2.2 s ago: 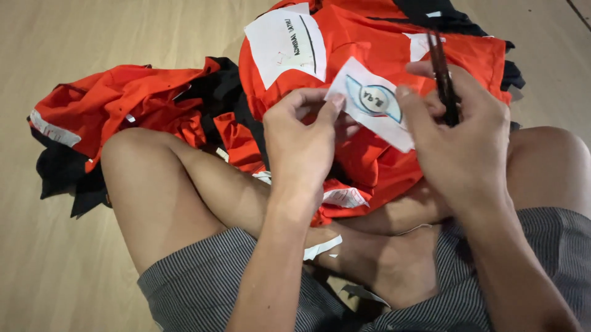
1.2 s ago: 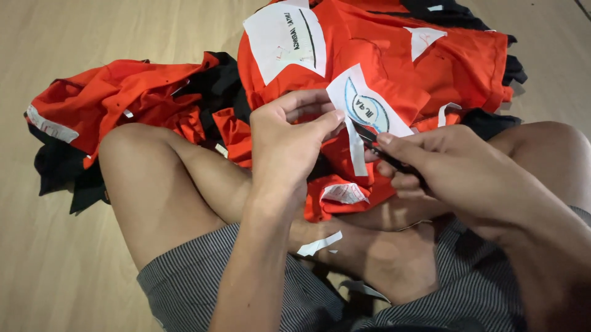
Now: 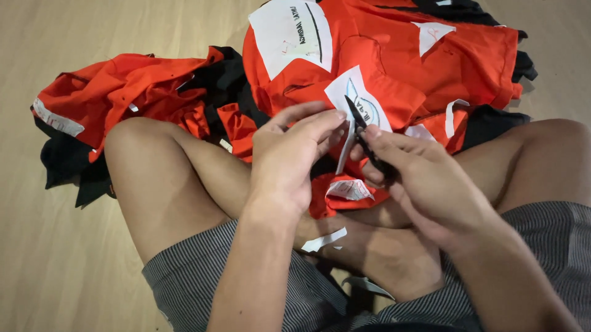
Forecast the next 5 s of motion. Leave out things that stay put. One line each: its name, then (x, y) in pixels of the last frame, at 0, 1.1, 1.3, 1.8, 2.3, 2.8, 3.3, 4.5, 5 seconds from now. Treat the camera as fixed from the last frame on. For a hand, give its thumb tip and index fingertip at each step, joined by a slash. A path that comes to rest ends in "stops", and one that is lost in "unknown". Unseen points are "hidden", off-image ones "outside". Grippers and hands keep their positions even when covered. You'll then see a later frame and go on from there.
black thread snips: (366, 138) (363, 137) (359, 139) (360, 136) (355, 135) (353, 139) (354, 141) (419, 127) (441, 108)
long white backing strip: (346, 146) (345, 151) (342, 154) (343, 154) (334, 157) (333, 160) (334, 156) (314, 129) (263, 154)
left hand: (332, 115)/(326, 107) (336, 123)/(307, 115) (340, 128)/(328, 111) (328, 110)/(334, 117) (326, 117)/(333, 124) (325, 117)/(330, 121) (328, 123)/(333, 125) (333, 139)/(315, 120) (361, 115)/(367, 100)
right hand: (377, 133)/(354, 147) (372, 136)/(354, 144) (368, 140)/(350, 149) (368, 139)/(352, 145) (361, 139)/(345, 145) (362, 139)/(346, 148) (362, 139)/(344, 149) (430, 116)/(397, 121) (400, 116)/(395, 118)

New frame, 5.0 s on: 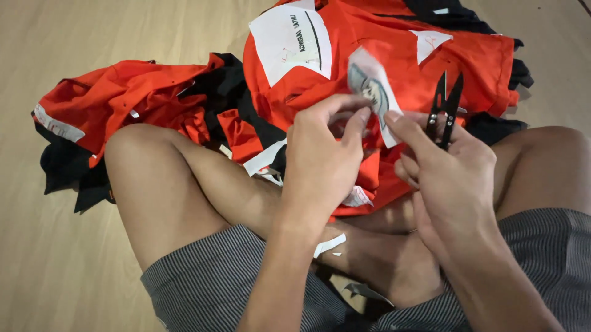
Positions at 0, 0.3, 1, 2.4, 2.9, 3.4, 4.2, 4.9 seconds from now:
black thread snips: (442, 113) (441, 109) (428, 105) (450, 90) (413, 120) (388, 147) (402, 147) (425, 99)
left hand: (363, 118)/(369, 104) (363, 103)/(376, 96) (369, 102)/(357, 119) (374, 84)/(374, 70) (349, 85)/(352, 90) (353, 80)/(352, 85) (369, 60)/(372, 102) (362, 106)/(366, 109)
right hand: (402, 120)/(397, 122) (415, 109)/(407, 113) (401, 115)/(395, 117) (398, 109)/(405, 107) (446, 96)/(379, 113) (404, 137)/(367, 144) (389, 154)/(390, 138) (407, 104)/(400, 119)

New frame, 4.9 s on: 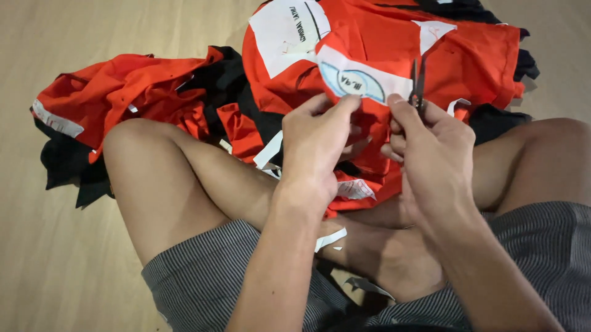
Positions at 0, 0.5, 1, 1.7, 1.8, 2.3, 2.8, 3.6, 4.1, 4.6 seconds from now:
black thread snips: (417, 92) (418, 81) (380, 91) (385, 119) (383, 122) (370, 109) (369, 105) (369, 107) (375, 111) (377, 110)
white backing corner scrap: hidden hidden hidden (363, 77) (364, 78) (376, 80) (377, 80) (379, 80) (380, 81) (385, 81)
left hand: (355, 101)/(359, 104) (358, 81)/(356, 93) (334, 104)/(316, 102) (330, 86)/(317, 85) (330, 87)/(317, 88) (340, 91)/(323, 89) (341, 89)/(326, 89) (346, 90)/(334, 92) (350, 90)/(339, 99) (350, 92)/(338, 97)
right hand: (400, 98)/(393, 113) (388, 88)/(397, 82) (364, 104)/(376, 98) (382, 136)/(383, 120) (380, 137)/(382, 126) (367, 127)/(374, 110) (370, 121)/(369, 109) (377, 116)/(358, 112) (387, 114)/(370, 119) (389, 115)/(371, 121)

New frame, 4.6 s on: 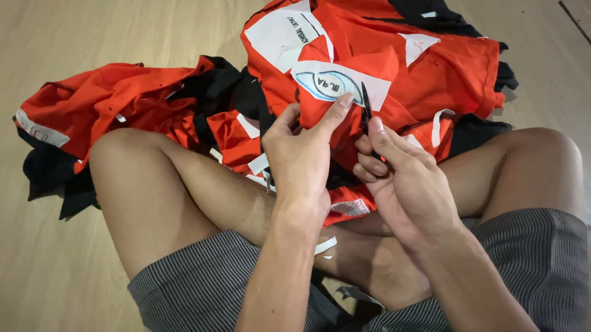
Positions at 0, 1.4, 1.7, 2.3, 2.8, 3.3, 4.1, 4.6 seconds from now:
black thread snips: (370, 120) (377, 135) (378, 142) (371, 139) (367, 133) (366, 129) (365, 129) (360, 131)
white backing corner scrap: (378, 92) (341, 116) (335, 116) (336, 114) (348, 122) (354, 129) (350, 130) (350, 133)
left hand: (344, 102)/(333, 107) (328, 105)/(331, 108) (323, 97)/(325, 110) (329, 113)/(330, 105) (338, 122)/(334, 110) (337, 123)/(342, 118) (336, 121)/(340, 117) (331, 126)/(339, 120)
right hand: (382, 125)/(364, 130) (393, 126)/(362, 150) (390, 133)/(356, 154) (380, 128)/(346, 150) (380, 122)/(360, 143) (380, 122)/(360, 148) (378, 127)/(370, 154) (378, 134)/(353, 149)

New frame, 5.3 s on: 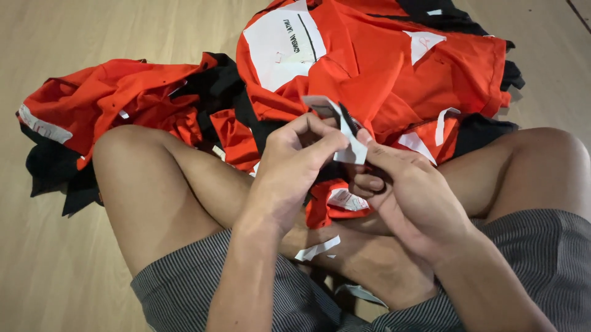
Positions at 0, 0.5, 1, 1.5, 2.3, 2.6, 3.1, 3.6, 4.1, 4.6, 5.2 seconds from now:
black thread snips: (356, 136) (401, 120) (379, 94) (389, 148) (396, 120) (395, 91) (420, 66) (419, 83) (428, 97) (409, 117) (387, 119)
white backing corner scrap: (352, 150) (309, 191) (313, 242) stops
left hand: (341, 139)/(337, 146) (322, 94)/(323, 140) (326, 101)/(305, 99) (338, 94)/(337, 115) (330, 113)/(314, 95) (333, 101)/(320, 88) (342, 69)/(325, 70) (358, 91)/(358, 60) (370, 77)/(371, 98) (340, 87)/(347, 90) (353, 87)/(355, 86)
right hand: (370, 143)/(349, 149) (415, 106)/(380, 121) (364, 108)/(367, 124) (359, 140)/(360, 125) (383, 124)/(382, 141) (352, 113)/(362, 105) (384, 82)/(383, 84) (375, 97)/(379, 87) (381, 102)/(410, 88) (425, 105)/(379, 117) (386, 137)/(394, 109)

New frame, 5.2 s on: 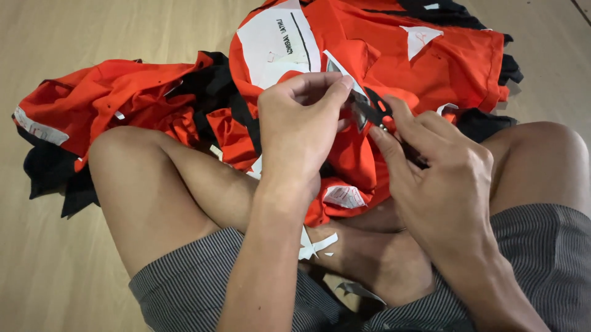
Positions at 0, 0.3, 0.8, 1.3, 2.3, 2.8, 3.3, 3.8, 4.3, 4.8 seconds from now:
black thread snips: (380, 116) (381, 113) (380, 111) (381, 111) (379, 107) (377, 101) (377, 105) (367, 95) stops
left hand: (347, 84)/(349, 83) (348, 85)/(350, 86) (350, 87)/(352, 88) (351, 88)/(353, 90) (354, 96)/(358, 99) (360, 109)/(366, 110) (352, 76)/(354, 107) (338, 86)/(351, 116) (343, 91)/(352, 119) (352, 96)/(354, 123)
right hand: (380, 134)/(388, 106) (380, 127)/(383, 97) (382, 127)/(385, 106) (382, 126)/(388, 106) (381, 126)/(383, 94) (384, 120)/(382, 90) (383, 124)/(374, 91) (379, 120)/(367, 80) (366, 116)/(364, 80) (378, 127)/(366, 87)

